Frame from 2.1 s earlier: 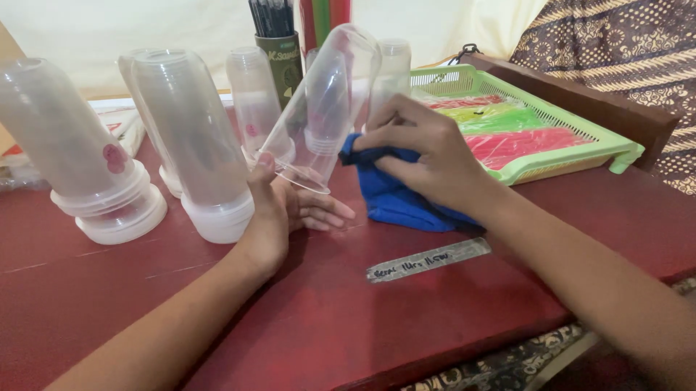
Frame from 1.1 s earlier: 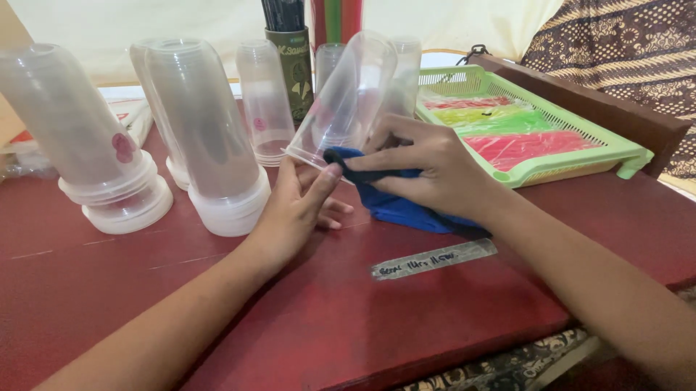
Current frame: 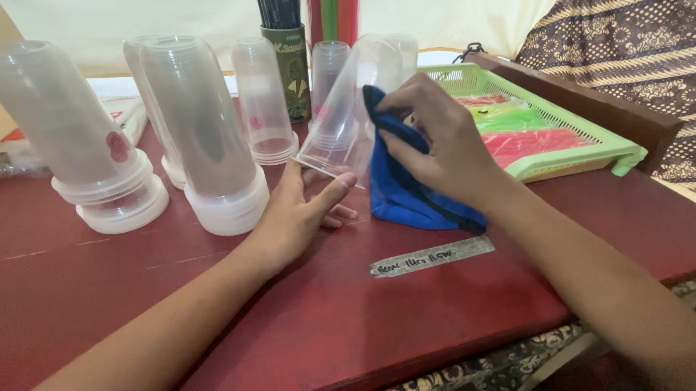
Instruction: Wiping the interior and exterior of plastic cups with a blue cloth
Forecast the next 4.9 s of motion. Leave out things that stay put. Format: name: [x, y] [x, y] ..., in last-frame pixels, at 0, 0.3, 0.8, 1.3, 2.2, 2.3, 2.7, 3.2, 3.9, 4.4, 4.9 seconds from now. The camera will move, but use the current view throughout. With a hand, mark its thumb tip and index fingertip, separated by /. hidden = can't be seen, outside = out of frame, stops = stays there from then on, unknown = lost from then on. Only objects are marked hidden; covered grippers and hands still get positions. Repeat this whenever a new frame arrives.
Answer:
clear plastic cup with pink sticker: [352, 113] [359, 117] [354, 120] [354, 133] [350, 140] [353, 138] [352, 139] [357, 141] [361, 137] [366, 147] [365, 128]
blue cloth with black trim: [411, 180] [404, 194] [417, 175] [424, 162] [431, 177] [431, 174] [431, 170] [436, 181] [435, 173] [437, 177] [425, 165]
left hand: [350, 177]/[329, 149] [353, 184]/[321, 171] [341, 180]/[326, 162] [341, 198]/[326, 146] [338, 196]/[302, 157] [343, 200]/[306, 159] [342, 202]/[307, 162] [345, 203]/[311, 162] [357, 205]/[312, 161] [352, 194]/[334, 179] [314, 162]/[337, 185]
right hand: [381, 131]/[382, 113] [362, 195]/[354, 171] [400, 115]/[392, 92] [424, 82]/[412, 70] [385, 123]/[417, 94] [387, 121]/[417, 87] [396, 113]/[389, 58] [389, 117]/[414, 104] [395, 107]/[396, 53] [402, 98]/[389, 74] [432, 74]/[414, 35]

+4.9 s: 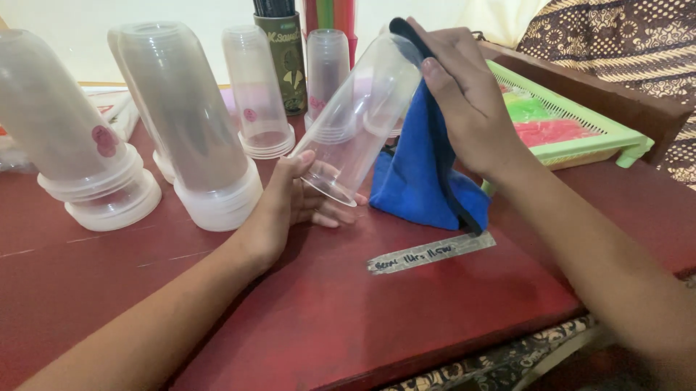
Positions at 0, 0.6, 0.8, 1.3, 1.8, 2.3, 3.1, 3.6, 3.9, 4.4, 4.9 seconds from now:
clear plastic cup with pink sticker: [360, 119] [362, 139] [379, 153] [357, 145] [345, 140] [360, 146] [354, 138] [347, 144] [339, 142] [338, 131] [343, 119]
blue cloth with black trim: [423, 157] [431, 165] [430, 183] [448, 161] [426, 181] [419, 187] [437, 169] [428, 183] [417, 193] [425, 192] [433, 192]
left hand: [307, 156]/[332, 179] [332, 194]/[309, 128] [340, 206]/[322, 125] [353, 209]/[328, 119] [343, 184]/[314, 130] [361, 200]/[308, 135] [365, 207]/[311, 154] [370, 204]/[307, 144] [362, 199]/[308, 133] [358, 191]/[306, 135] [334, 170]/[307, 133]
right hand: [430, 61]/[410, 20] [434, 60]/[391, 65] [426, 86]/[413, 106] [427, 71]/[433, 70] [373, 171]/[348, 158] [375, 163]/[365, 143] [405, 93]/[393, 74] [370, 148]/[352, 123] [355, 187]/[325, 161] [373, 177]/[342, 174] [375, 191]/[355, 185]

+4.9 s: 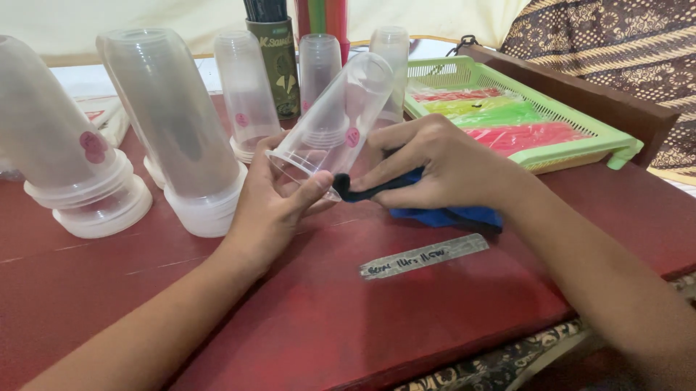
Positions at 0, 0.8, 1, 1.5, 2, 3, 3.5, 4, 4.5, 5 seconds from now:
clear plastic cup with pink sticker: [335, 123] [336, 158] [329, 158] [340, 177] [361, 166] [343, 143] [362, 146] [343, 155] [340, 153] [331, 143]
blue cloth with black trim: [424, 195] [414, 195] [418, 197] [414, 194] [437, 175] [424, 194] [425, 190] [429, 182] [408, 198] [413, 206]
left hand: [325, 173]/[299, 137] [343, 210]/[312, 142] [346, 205]/[299, 137] [342, 221]/[335, 139] [334, 214]/[347, 151] [360, 205]/[304, 135] [358, 214]/[327, 137] [352, 216]/[312, 142] [351, 212]/[314, 143] [347, 208]/[293, 143]
right hand: [367, 195]/[346, 189] [357, 181]/[345, 166] [357, 200]/[356, 192] [356, 165]/[343, 148] [407, 107]/[404, 106] [360, 183]/[348, 164] [357, 168]/[344, 152] [382, 122]/[384, 111] [344, 184]/[328, 164] [360, 201]/[352, 195]

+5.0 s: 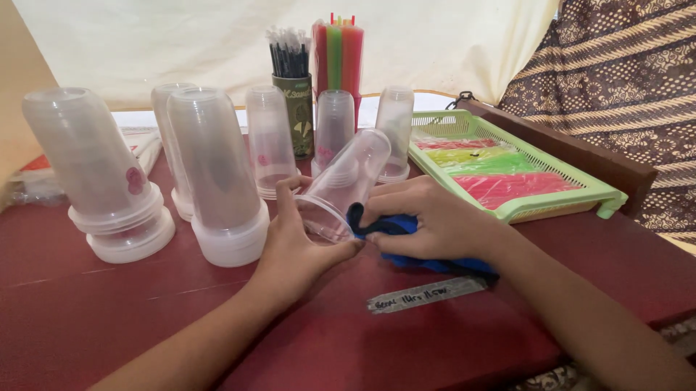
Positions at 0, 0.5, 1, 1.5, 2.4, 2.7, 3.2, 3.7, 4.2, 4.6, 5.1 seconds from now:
clear plastic cup with pink sticker: [345, 186] [357, 194] [356, 193] [351, 197] [353, 190] [357, 188] [350, 192] [343, 185] [351, 185] [344, 188] [344, 173]
blue cloth with black trim: [419, 244] [409, 242] [424, 225] [414, 230] [414, 228] [425, 217] [414, 228] [416, 227] [423, 218] [394, 235] [399, 243]
left hand: [358, 244]/[310, 185] [351, 250]/[333, 189] [339, 251]/[333, 184] [347, 257]/[333, 185] [361, 245]/[331, 180] [361, 247]/[334, 184] [359, 244]/[323, 168] [359, 224]/[311, 178] [366, 234]/[321, 180] [366, 233]/[316, 177] [359, 229]/[311, 170]
right hand: [372, 238]/[365, 233] [364, 234]/[356, 218] [385, 175]/[376, 160] [369, 199]/[352, 184] [372, 195]/[360, 181] [400, 159]/[397, 149] [370, 199]/[371, 179] [375, 194]/[369, 180] [400, 157]/[394, 141] [351, 219]/[328, 190] [356, 228]/[362, 216]

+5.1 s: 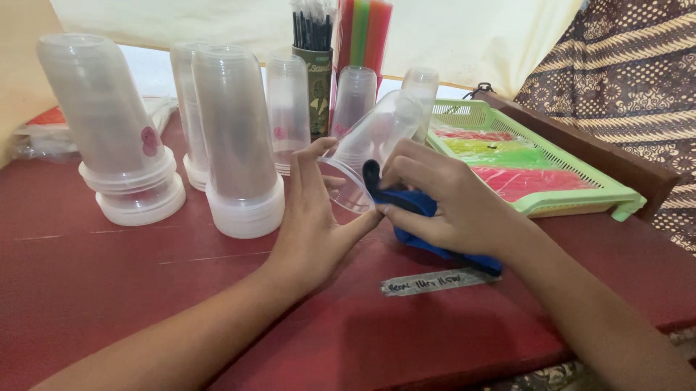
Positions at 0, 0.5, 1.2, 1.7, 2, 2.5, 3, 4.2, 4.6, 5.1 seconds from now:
clear plastic cup with pink sticker: [370, 150] [365, 154] [362, 148] [356, 153] [362, 158] [359, 154] [362, 145] [379, 139] [378, 140] [378, 168]
blue cloth with black trim: [424, 226] [441, 212] [430, 226] [432, 214] [441, 205] [431, 213] [430, 222] [438, 205] [436, 198] [428, 218]
left hand: [380, 210]/[336, 144] [380, 209]/[335, 146] [374, 193]/[326, 149] [365, 194]/[322, 155] [365, 198]/[321, 155] [374, 194]/[320, 151] [372, 182]/[316, 150] [385, 213]/[333, 160] [385, 215]/[333, 161] [377, 226]/[340, 153]
right hand: [380, 207]/[388, 195] [407, 161]/[416, 157] [382, 208]/[378, 200] [392, 165]/[399, 153] [425, 132]/[435, 119] [382, 174]/[382, 150] [377, 197]/[374, 185] [429, 133]/[430, 124] [436, 124]/[441, 114] [383, 183]/[373, 163]

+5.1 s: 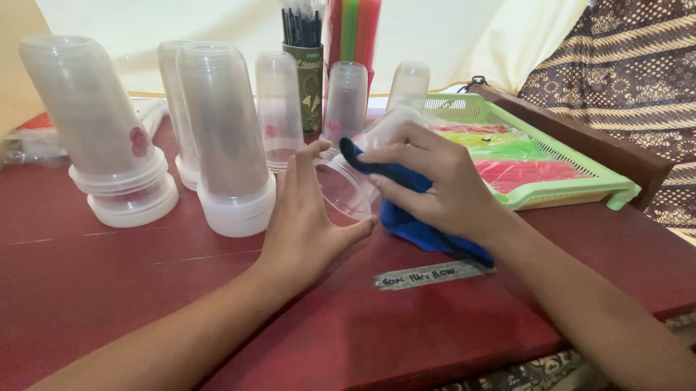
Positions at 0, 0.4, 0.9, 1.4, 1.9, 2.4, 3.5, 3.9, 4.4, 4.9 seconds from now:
clear plastic cup with pink sticker: [370, 163] [356, 152] [364, 180] [373, 171] [357, 167] [353, 147] [368, 175] [370, 162] [370, 176] [371, 173]
blue cloth with black trim: [419, 211] [417, 219] [429, 208] [439, 198] [411, 212] [428, 217] [428, 215] [426, 217] [425, 218] [436, 199]
left hand: [370, 221]/[331, 148] [371, 199]/[321, 170] [374, 224]/[339, 159] [375, 226]/[350, 153] [374, 221]/[333, 148] [370, 200]/[320, 161] [380, 229]/[337, 142] [381, 223]/[325, 132] [357, 233]/[341, 142] [355, 233]/[346, 130]
right hand: [373, 177]/[362, 157] [382, 189]/[370, 182] [394, 152]/[392, 144] [429, 125]/[432, 120] [375, 196]/[370, 165] [388, 179]/[368, 162] [383, 174]/[364, 155] [380, 189]/[365, 166] [377, 179]/[361, 160] [424, 130]/[423, 119]

